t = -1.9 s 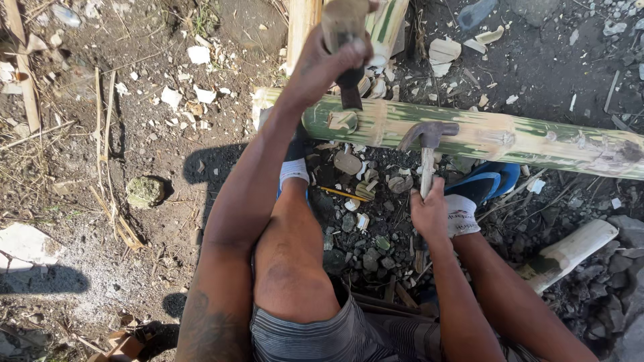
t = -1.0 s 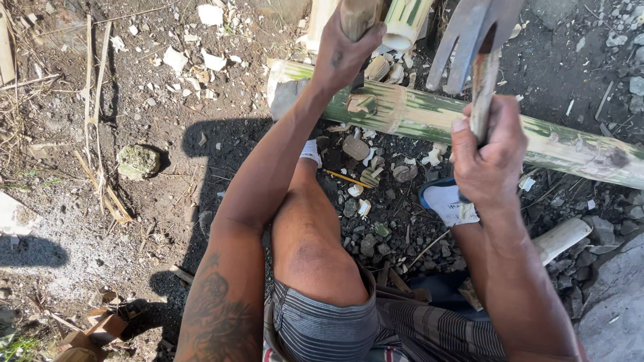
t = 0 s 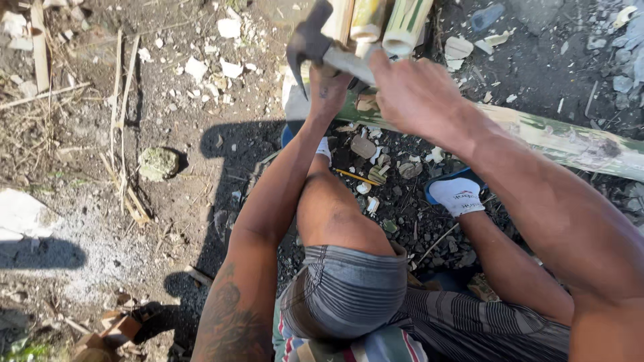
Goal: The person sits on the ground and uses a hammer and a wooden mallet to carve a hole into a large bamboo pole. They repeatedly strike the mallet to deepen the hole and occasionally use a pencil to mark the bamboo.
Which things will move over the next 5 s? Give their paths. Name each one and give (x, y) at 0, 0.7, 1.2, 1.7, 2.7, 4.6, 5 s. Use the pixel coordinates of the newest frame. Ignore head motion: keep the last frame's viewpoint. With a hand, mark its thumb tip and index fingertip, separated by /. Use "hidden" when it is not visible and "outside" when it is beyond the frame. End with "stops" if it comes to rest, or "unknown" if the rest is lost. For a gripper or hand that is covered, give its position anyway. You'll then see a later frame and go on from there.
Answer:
claw hammer with wooden handle: (349, 63) (336, 48) (379, 84) (440, 142) (464, 121) (600, 47) (548, 65)
wooden-handled chisel: (332, 72) (326, 68) (335, 74) (384, 80) hidden (390, 46) (385, 52)
left hand: (354, 61)/(351, 54) (353, 66)/(348, 59) (357, 75)/(351, 63) (406, 79)/(397, 67) unknown
right hand: (382, 85)/(381, 64) (371, 76)/(374, 55) (398, 117)/(403, 99) (431, 163)/(436, 158) (453, 131)/(457, 127) (502, 29)/(513, 19) (514, 44)/(524, 33)

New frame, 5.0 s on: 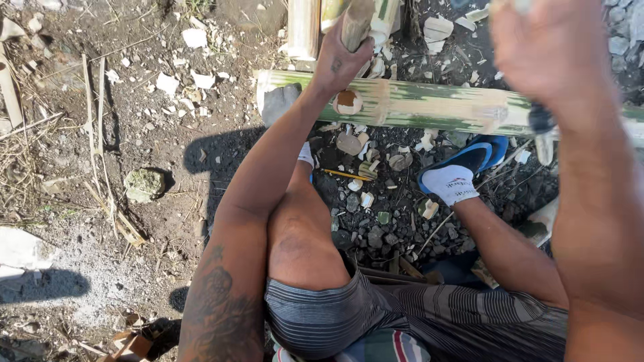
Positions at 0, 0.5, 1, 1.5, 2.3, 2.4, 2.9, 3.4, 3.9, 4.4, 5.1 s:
claw hammer with wooden handle: (528, 40) (411, 35) (400, 64) (440, 119) (415, 53) (458, 44) (395, 68) (391, 63) (428, 128) (498, 108) (467, 116)
wooden-handled chisel: (353, 35) (355, 32) (356, 54) (349, 42) (352, 46) (351, 42) (344, 61) (353, 58) (366, 45) (358, 52) (335, 78)
left hand: (373, 39)/(365, 14) (372, 45)/(365, 26) (371, 65)/(369, 43) (378, 33)/(372, 23) (377, 52)/(369, 12) (370, 52)/(364, 15) (368, 58)/(360, 22) (368, 62)/(363, 33) (389, 52)/(381, 26) (375, 59)/(366, 27) (358, 87)/(342, 55)
right hand: (486, 18)/(499, 3) (420, 68)/(429, 51) (411, 96)/(416, 82) (426, 141)/(428, 136) (425, 77)/(432, 63) (450, 60)/(455, 45) (406, 97)/(414, 80) (412, 104)/(418, 83) (416, 151)/(415, 144) (479, 114)/(483, 107) (436, 122)/(463, 96)

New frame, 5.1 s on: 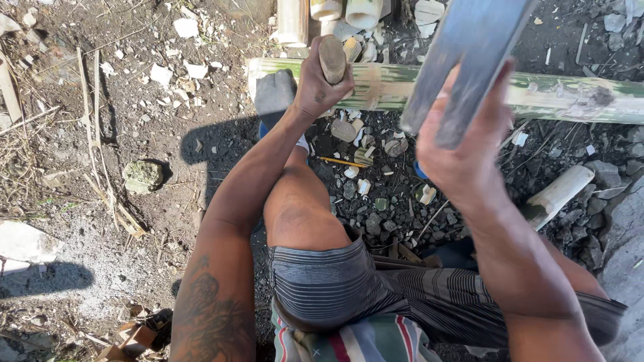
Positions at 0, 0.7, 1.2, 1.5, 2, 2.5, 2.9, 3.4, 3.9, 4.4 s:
claw hammer with wooden handle: (458, 85) (370, 74) (369, 75) (397, 110) (425, 120) (385, 70) (451, 63) (475, 92) (447, 76) (396, 112)
wooden-handled chisel: (332, 63) (333, 67) (334, 64) (359, 71) (350, 47) (342, 57) (327, 66) (329, 79) stops
left hand: (355, 72)/(339, 41) (357, 73)/(347, 47) (354, 69)/(346, 41) (375, 93)/(372, 48) (378, 55)/(360, 24) (362, 63)/(340, 30) (350, 71)/(332, 55) (355, 84)/(338, 69) (353, 88)/(340, 74) (349, 90)/(339, 69)
right hand: (428, 94)/(453, 67) (382, 107)/(391, 83) (384, 103)/(394, 71) (392, 129)/(398, 125) (413, 134)/(416, 131) (397, 100)/(402, 79) (431, 71)/(456, 26) (438, 92)/(443, 69) (421, 95)/(440, 83) (392, 132)/(394, 126)

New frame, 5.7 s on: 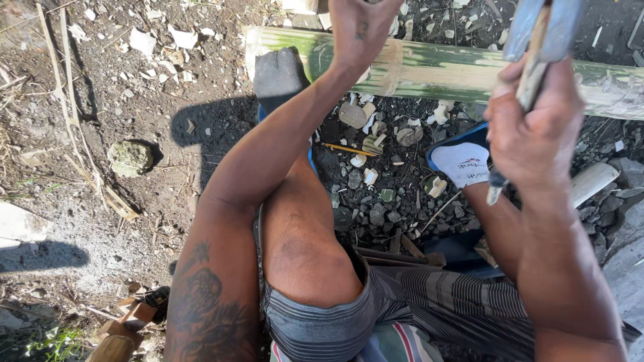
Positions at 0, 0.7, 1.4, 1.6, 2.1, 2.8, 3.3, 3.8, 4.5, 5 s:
claw hammer with wooden handle: (529, 80) (559, 52) (436, 37) (449, 20) (424, 48) (445, 81) (451, 121) (477, 109) (455, 45) (435, 55)
wooden-handled chisel: hidden (385, 12) (378, 23) (376, 21) (368, 29) (366, 34) (378, 15) (361, 38) (390, 28) (382, 41)
left hand: outside (409, 17)/outside (405, 31)/(388, 3) (401, 35)/(385, 8) (395, 35)/(379, 6) (398, 48)/(366, 13) outside outside/(369, 7) (414, 30)/(403, 18) (409, 45)/(404, 30)
right hand: (509, 81)/(512, 79) outside (452, 78)/(458, 58) (459, 64)/(477, 38) (433, 84)/(445, 65) (442, 114)/(451, 104) (439, 144)/(441, 140) (460, 134)/(461, 129) (473, 82)/(489, 51) (457, 88)/(472, 60)

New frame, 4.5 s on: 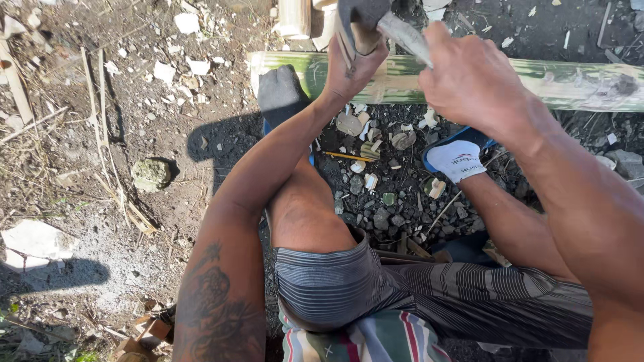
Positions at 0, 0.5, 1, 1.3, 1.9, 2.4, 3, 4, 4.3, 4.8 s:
claw hammer with wooden handle: (408, 38) (397, 52) (397, 61) (526, 23) (429, 112) (452, 120) (397, 92) (397, 87) (418, 68) (424, 118)
wooden-handled chisel: (364, 42) (358, 52) (362, 57) (357, 54) (339, 48) (348, 47) (359, 83) (365, 78) (367, 67) (320, 59)
left hand: (384, 41)/(374, 33) (382, 53)/(375, 41) (377, 56)/(366, 27) (375, 59)/(364, 36) (361, 49)/(336, 26) (376, 46)/(362, 33) (389, 83)/(383, 62) (384, 85)/(378, 56) (381, 87)/(373, 62) (332, 41)/(316, 37)
right hand: (427, 67)/(436, 41) (419, 77)/(429, 54) (421, 90)/(428, 70) (495, 32)/(508, 10) (425, 134)/(426, 127) (437, 142)/(439, 140) (414, 116)/(426, 101) (411, 115)/(423, 97) (425, 101)/(436, 84) (418, 137)/(426, 132)

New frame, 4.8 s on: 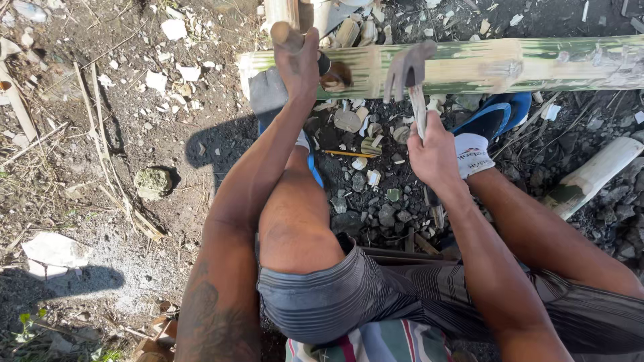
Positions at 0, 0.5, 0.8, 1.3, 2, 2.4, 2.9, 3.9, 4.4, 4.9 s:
claw hammer with wooden handle: (419, 109) (431, 115) (446, 111) (463, 86) (400, 86) (391, 86) (406, 84) (423, 114) (421, 117) (404, 60)
wooden-handled chisel: (304, 52) (302, 49) (334, 43) (348, 52) (354, 68) (351, 72) (353, 68) (281, 28) (298, 44) (294, 48)
left hand: (315, 32)/(298, 29) (300, 27)/(290, 27) (360, 42)/(352, 35) (369, 57)/(368, 41) (375, 78)/(369, 58) (373, 82)/(370, 55) (369, 89)/(368, 64) (277, 13)/outside (318, 33)/(307, 34) (318, 39)/(306, 36)
right hand: (413, 130)/(422, 124) (423, 135)/(425, 132) (432, 128)/(436, 129) (457, 95)/(464, 94) (417, 117)/(423, 105) (410, 108)/(418, 96) (403, 113)/(413, 81) (415, 135)/(417, 130) (408, 133)/(413, 132) (399, 87)/(408, 80)

